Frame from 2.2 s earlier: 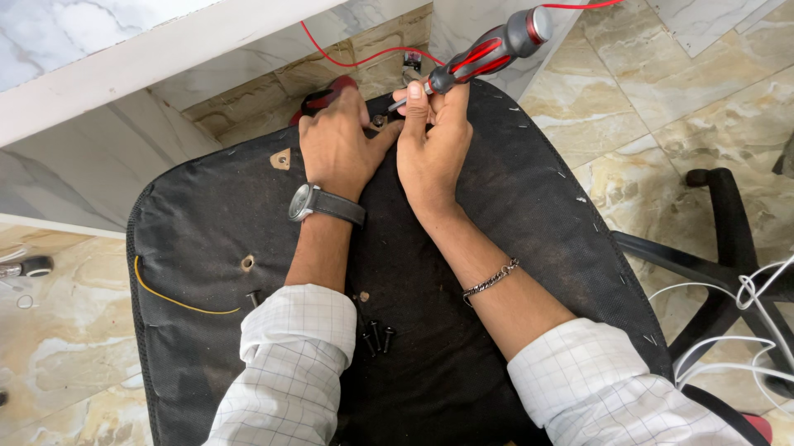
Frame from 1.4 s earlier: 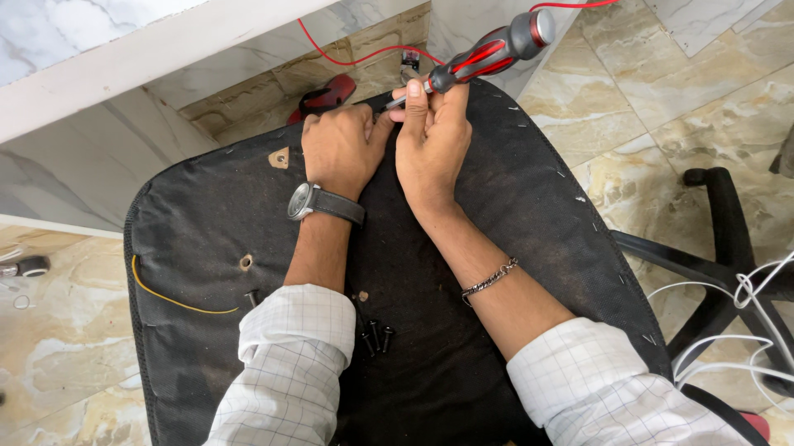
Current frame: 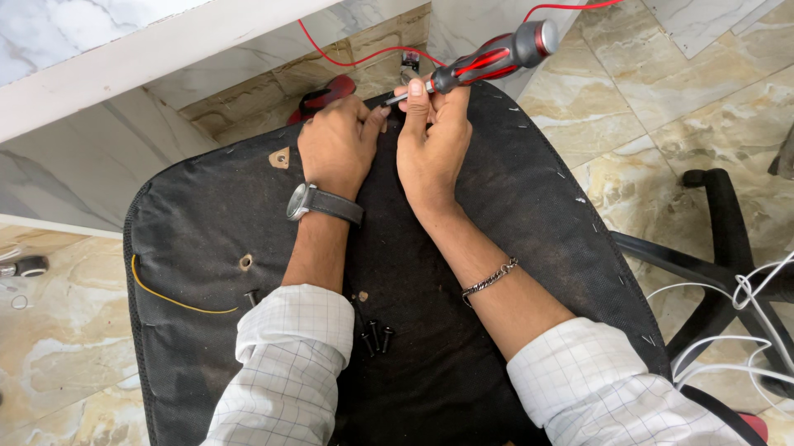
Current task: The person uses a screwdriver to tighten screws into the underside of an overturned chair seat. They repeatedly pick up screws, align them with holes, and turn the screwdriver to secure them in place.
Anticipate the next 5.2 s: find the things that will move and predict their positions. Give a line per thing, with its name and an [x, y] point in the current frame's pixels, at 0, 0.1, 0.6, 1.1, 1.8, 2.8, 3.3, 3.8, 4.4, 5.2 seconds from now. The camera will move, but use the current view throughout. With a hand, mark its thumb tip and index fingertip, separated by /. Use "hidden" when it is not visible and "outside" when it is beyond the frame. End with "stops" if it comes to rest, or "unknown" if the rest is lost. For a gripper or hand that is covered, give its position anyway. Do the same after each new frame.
red and grey screwdriver: [478, 66] [477, 68] [477, 69] [478, 77] [475, 81] [475, 83] [475, 82] [474, 82] [470, 87] [470, 88]
left hand: [388, 109]/[365, 125] [394, 113]/[361, 140] [397, 122]/[356, 137] [389, 120]/[362, 127] [384, 120]/[370, 106] [386, 117]/[378, 111] [387, 122]/[375, 109] [386, 120]/[377, 110] [383, 128]/[378, 114] [389, 123]/[363, 111]

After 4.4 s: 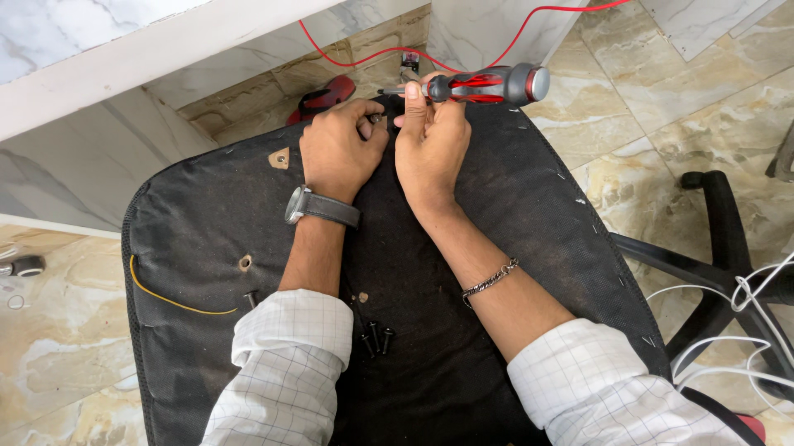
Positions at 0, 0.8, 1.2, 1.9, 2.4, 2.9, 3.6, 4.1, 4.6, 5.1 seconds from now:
left hand: [384, 126]/[378, 113] [390, 122]/[364, 109] [385, 124]/[362, 131] [388, 127]/[372, 119] [386, 129]/[363, 139] [388, 126]/[364, 132] [390, 128]/[371, 122] [386, 119]/[380, 107] [387, 114]/[371, 93] [399, 115]/[362, 131]

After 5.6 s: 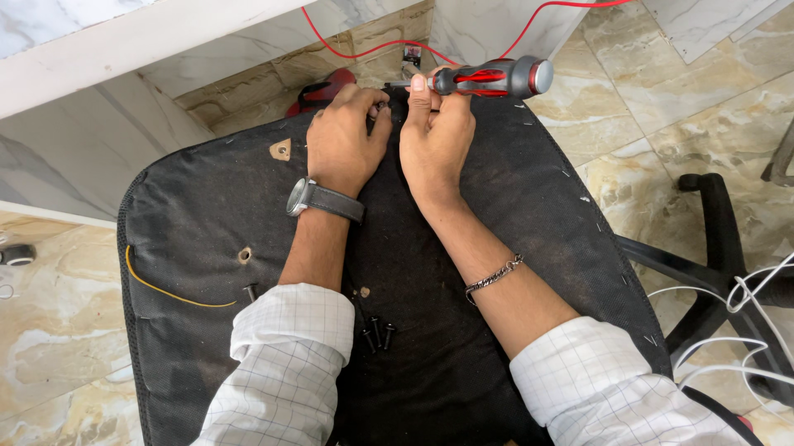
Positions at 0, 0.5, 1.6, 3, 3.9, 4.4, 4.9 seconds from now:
left hand: [387, 112]/[383, 101] [387, 116]/[374, 98] [391, 117]/[375, 110] [387, 114]/[385, 93] [398, 116]/[370, 117] [392, 117]/[361, 116] [391, 112]/[368, 112]

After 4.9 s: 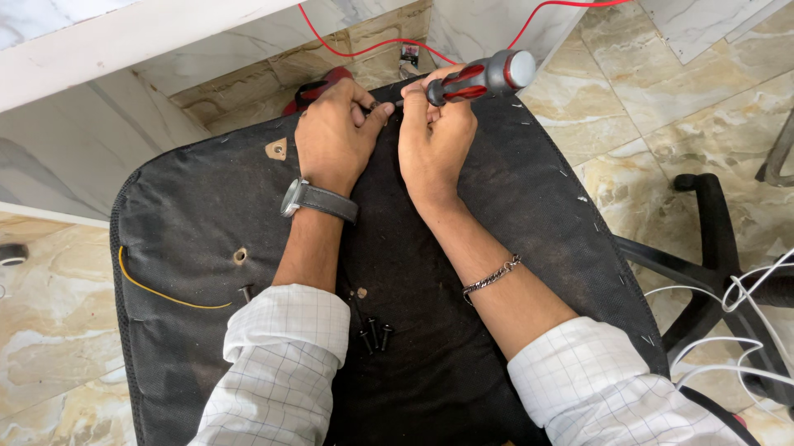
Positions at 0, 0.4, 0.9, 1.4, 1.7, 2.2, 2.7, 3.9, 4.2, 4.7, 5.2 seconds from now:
left hand: [389, 112]/[365, 112] [385, 105]/[381, 96] [384, 109]/[382, 97] [389, 109]/[369, 110] [387, 108]/[377, 103] [384, 118]/[381, 110] [386, 114]/[377, 103] [385, 115]/[380, 103] [387, 113]/[374, 106] [386, 117]/[377, 107] [387, 114]/[368, 110]

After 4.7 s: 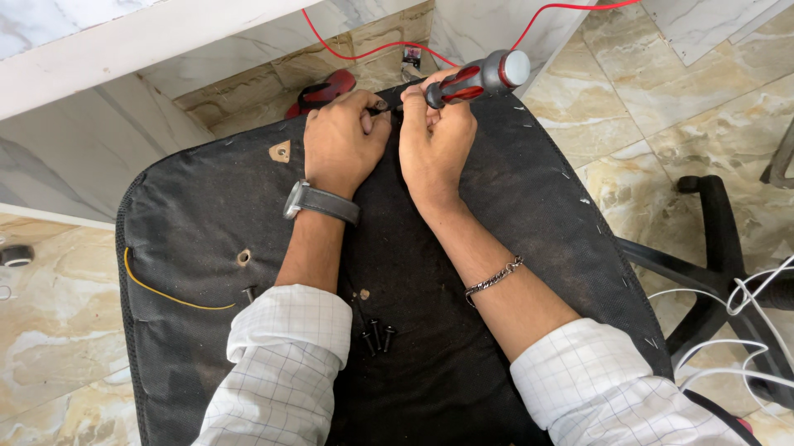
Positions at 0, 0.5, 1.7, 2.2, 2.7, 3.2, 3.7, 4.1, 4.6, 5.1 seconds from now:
red and grey screwdriver: [460, 85] [460, 84] [463, 81] [409, 120] [453, 321] [435, 308] [434, 304] [441, 297] [429, 354] [442, 369]
dark round-head screw: [378, 108] [375, 107] [364, 142] [306, 316] [297, 424] [291, 434] [286, 425] [285, 426] outside outside
left hand: [387, 121]/[378, 111] [387, 118]/[369, 114] [382, 156]/[357, 158] [321, 331]/[319, 311] [314, 442]/[292, 428] outside/[281, 436] [300, 441]/[291, 420] [298, 441]/[292, 426] outside outside
right hand: [410, 89]/[414, 93] [408, 89]/[414, 94] [411, 82]/[417, 86] [345, 173]/[357, 173] [383, 354]/[386, 351] [391, 346]/[392, 346] [391, 343]/[390, 334] [393, 347]/[398, 310] [373, 406]/[369, 361] [388, 411]/[383, 367]

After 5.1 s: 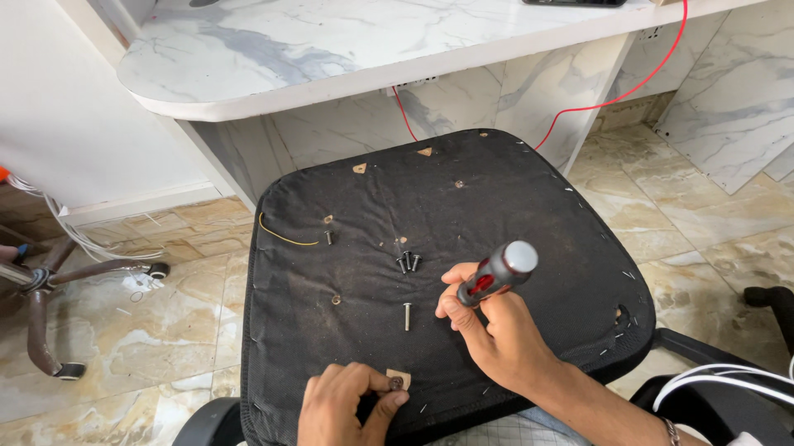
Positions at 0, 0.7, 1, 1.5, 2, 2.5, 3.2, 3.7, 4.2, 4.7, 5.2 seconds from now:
red and grey screwdriver: [484, 282] [474, 276] [472, 279] [434, 291] [446, 279] [455, 286] [452, 261] [454, 262] [447, 256] [442, 254] [446, 259]
dark round-head screw: [395, 384] [396, 362] [395, 361] [397, 333] [395, 337] [390, 332] [395, 339] stops
left hand: [404, 393]/[387, 385] [408, 376]/[397, 366] [404, 371]/[388, 365] [405, 345]/[392, 343] [404, 350]/[393, 342] [401, 347]/[396, 330] [404, 355]/[396, 342] [406, 353]/[398, 337] [408, 353]/[396, 339] [405, 351]/[399, 336] [409, 354]/[401, 333]
right hand: [447, 303]/[444, 287] [437, 300]/[435, 307] [433, 302]/[435, 302] [398, 313]/[406, 302] [412, 310]/[412, 296] [413, 315]/[412, 304] [416, 288]/[410, 276] [421, 290]/[412, 276] [414, 295]/[408, 257] [419, 291]/[421, 268] [420, 292]/[421, 268]

